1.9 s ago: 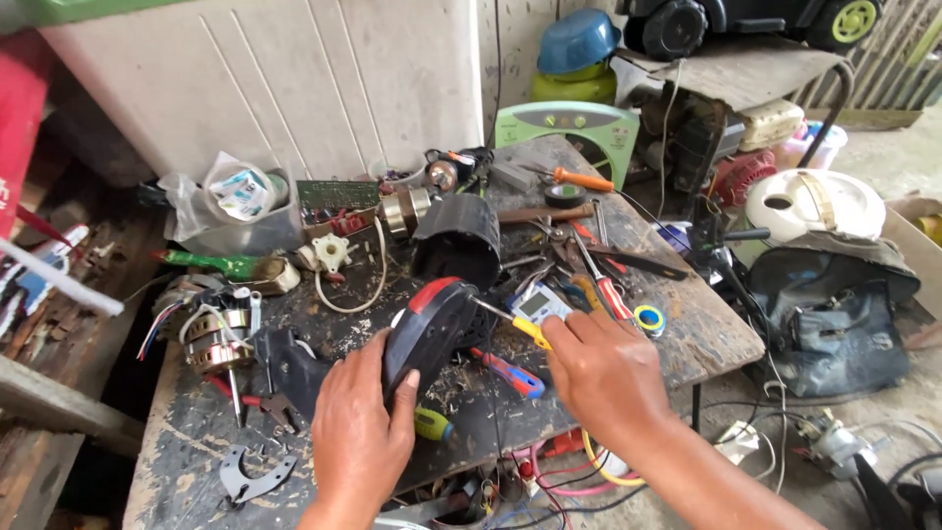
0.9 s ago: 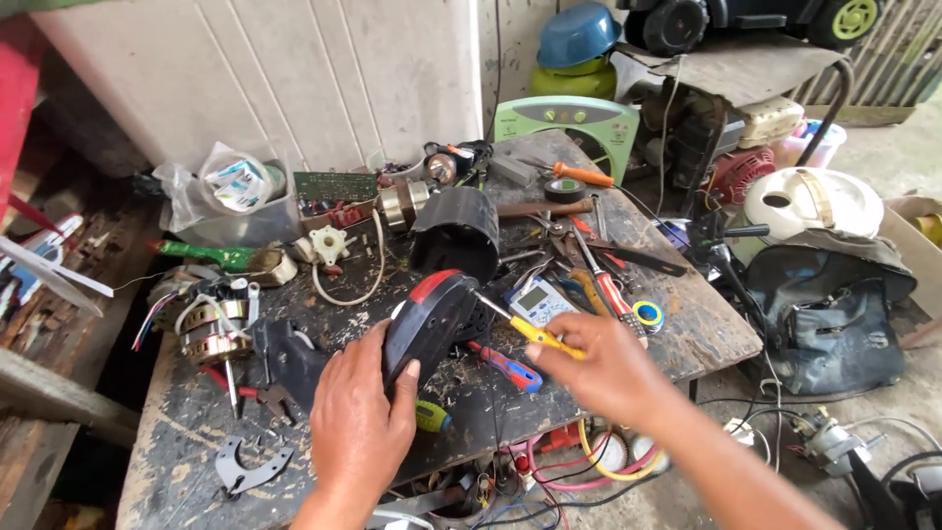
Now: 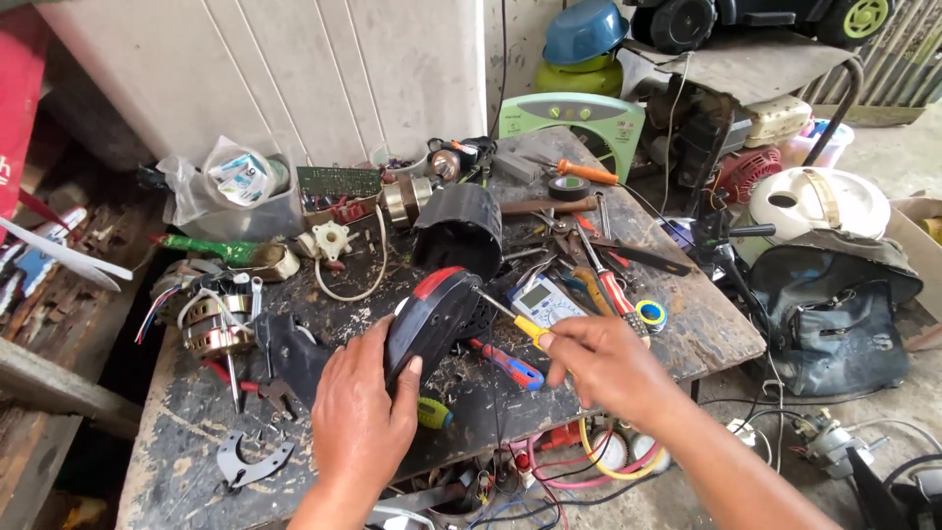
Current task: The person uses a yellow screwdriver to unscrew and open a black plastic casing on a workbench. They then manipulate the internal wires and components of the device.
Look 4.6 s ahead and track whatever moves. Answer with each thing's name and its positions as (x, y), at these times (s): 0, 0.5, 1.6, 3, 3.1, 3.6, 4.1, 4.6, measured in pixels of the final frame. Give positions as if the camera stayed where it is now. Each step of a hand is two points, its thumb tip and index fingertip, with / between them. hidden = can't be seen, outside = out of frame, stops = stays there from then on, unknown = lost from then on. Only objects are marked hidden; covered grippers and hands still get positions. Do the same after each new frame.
yellow screwdriver: (528, 327) (529, 327) (548, 318) (391, 294) (249, 364) (206, 439) (523, 282) (555, 243)
black plastic casing with red trim: (418, 330) (415, 332) (412, 335) (362, 361) (355, 377) (429, 322) (383, 344) (404, 334)
left hand: (414, 361)/(386, 322) (412, 363)/(383, 324) (410, 366)/(384, 328) (418, 358)/(399, 317) (430, 351)/(426, 324) (463, 342)/(430, 297) (388, 384)/(389, 327) (397, 369)/(383, 317)
right hand: (534, 348)/(537, 344) (548, 349)/(553, 368) (537, 330)/(543, 328) (359, 302)/(365, 293) (240, 377)/(241, 358) (234, 421)/(233, 433) (488, 286)/(492, 262) (524, 259)/(522, 275)

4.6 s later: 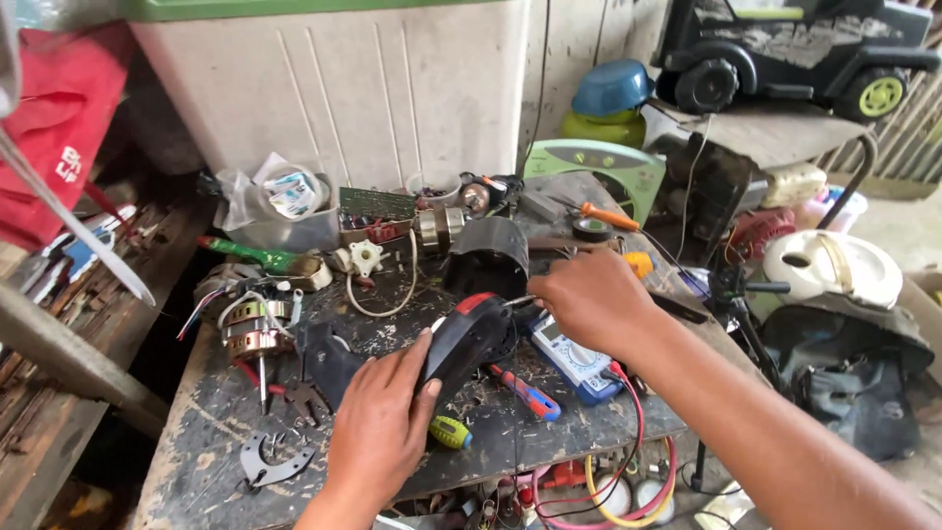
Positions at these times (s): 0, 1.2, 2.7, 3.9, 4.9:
yellow screwdriver: (589, 280) (557, 323) hidden hidden (573, 422)
black plastic casing with red trim: (445, 350) (444, 350) (415, 378) (416, 374) (422, 370)
black oval cover plate: (474, 347) (495, 366) (540, 487) (555, 250) (564, 259)
bundle of colored wires: hidden (468, 353) (446, 385) (439, 376) (456, 376)
left hand: (436, 383)/(426, 332) (455, 389)/(445, 390) (377, 422)/(371, 385) (379, 417)/(368, 384) (389, 427)/(404, 371)
right hand: (558, 291)/(555, 307) (530, 336)/(522, 326) (683, 464)/(647, 467) (609, 286)/(597, 280) (567, 441)/(549, 384)

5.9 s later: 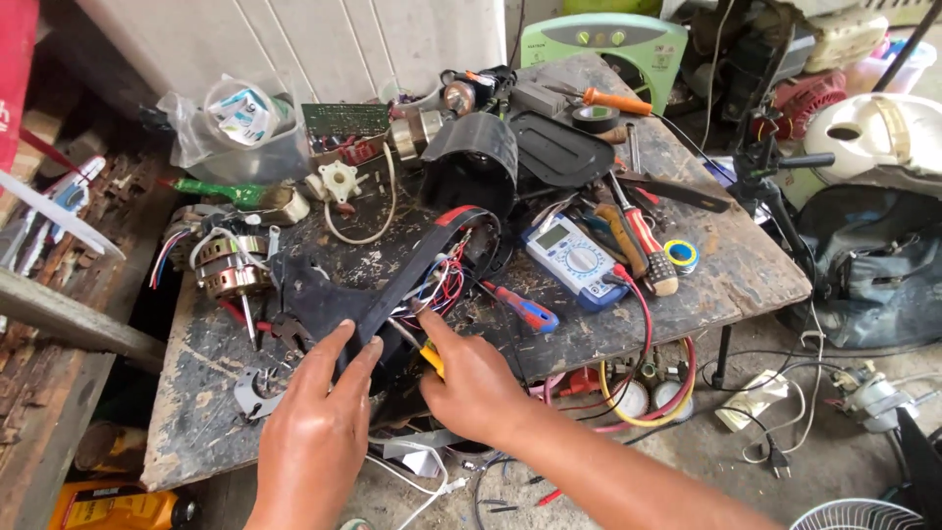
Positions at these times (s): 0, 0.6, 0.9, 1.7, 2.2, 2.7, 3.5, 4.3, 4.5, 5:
yellow screwdriver: (428, 353) (446, 342) (494, 344) (610, 306) (585, 353) (503, 343) (537, 337) (577, 271) (566, 296) (553, 379)
black plastic casing with red trim: (390, 302) (383, 309) (383, 311) (366, 326) stops
bundle of colored wires: (437, 284) (443, 299) (459, 310) (474, 305) (471, 305) (450, 302) (459, 291) (466, 285) (463, 293) (427, 333)
white power cord: (419, 478) (382, 335) (394, 336) (377, 344) (388, 340) (366, 352) (420, 327) (444, 359) (431, 384) (424, 417)
left hand: (364, 390)/(375, 342) (356, 401)/(363, 368) (366, 401)/(370, 371) (449, 405)/(430, 346) (423, 386)/(436, 387) (474, 387)/(482, 380) (413, 404)/(419, 390) (416, 394)/(432, 385) (409, 415)/(434, 389) (429, 450)/(430, 414)
right hand: (429, 373)/(407, 311) (404, 345)/(422, 361) (463, 353)/(463, 357) (552, 309)/(558, 302) (545, 335)/(544, 316) (470, 332)/(463, 332) (514, 298)/(515, 305) (548, 244)/(552, 260) (536, 271)/(539, 287) (488, 356)/(527, 332)

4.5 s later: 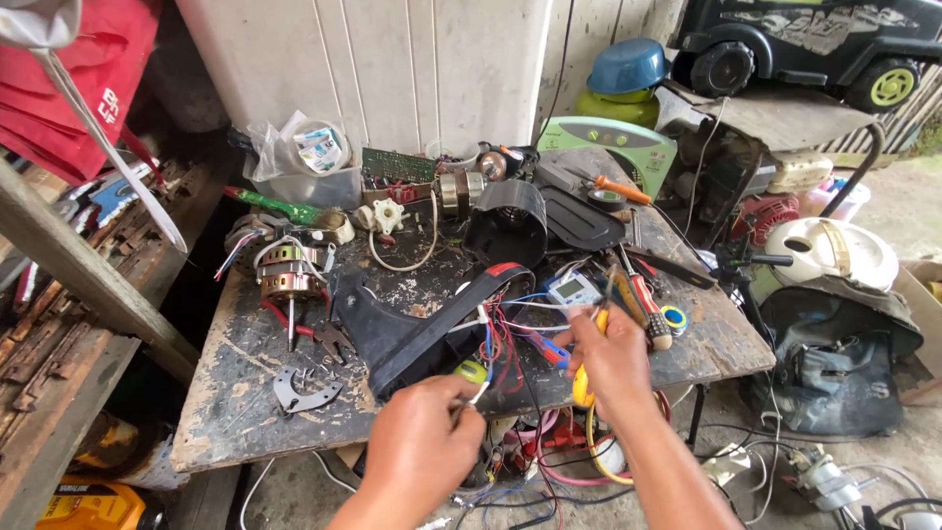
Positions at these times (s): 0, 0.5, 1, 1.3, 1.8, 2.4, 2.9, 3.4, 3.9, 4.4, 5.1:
yellow screwdriver: (596, 331) (593, 389) (516, 347) (546, 386) (600, 374) (520, 359) (534, 364) (552, 371) (511, 421) (503, 442) (520, 386)
bundle of colored wires: (511, 319) (489, 344) (486, 342) (497, 351) (509, 354) (479, 366) (493, 359) (488, 378) (470, 413) (444, 439) (447, 429)
white power cord: (480, 390) (466, 421) (474, 442) (519, 432) (432, 374) (427, 390) (445, 379) (419, 378) (406, 406) (360, 443) (391, 426)
left hand: (463, 412)/(480, 395) (472, 448)/(472, 418) (495, 463)/(469, 422) (471, 341)/(468, 338) (459, 357)/(481, 363) (448, 383)/(440, 388) (483, 384)/(467, 367) (451, 390)/(427, 368) (429, 410)/(419, 394) (393, 454)/(391, 440) (477, 466)/(470, 439)
right hand: (574, 309)/(574, 322) (540, 367)/(573, 351) (497, 364)/(506, 370) (536, 397)/(533, 412) (566, 373)/(568, 375) (500, 373)/(504, 376) (523, 392)/(527, 388) (548, 401)/(545, 386) (498, 447)/(501, 448) (483, 476)/(484, 474) (493, 401)/(495, 357)

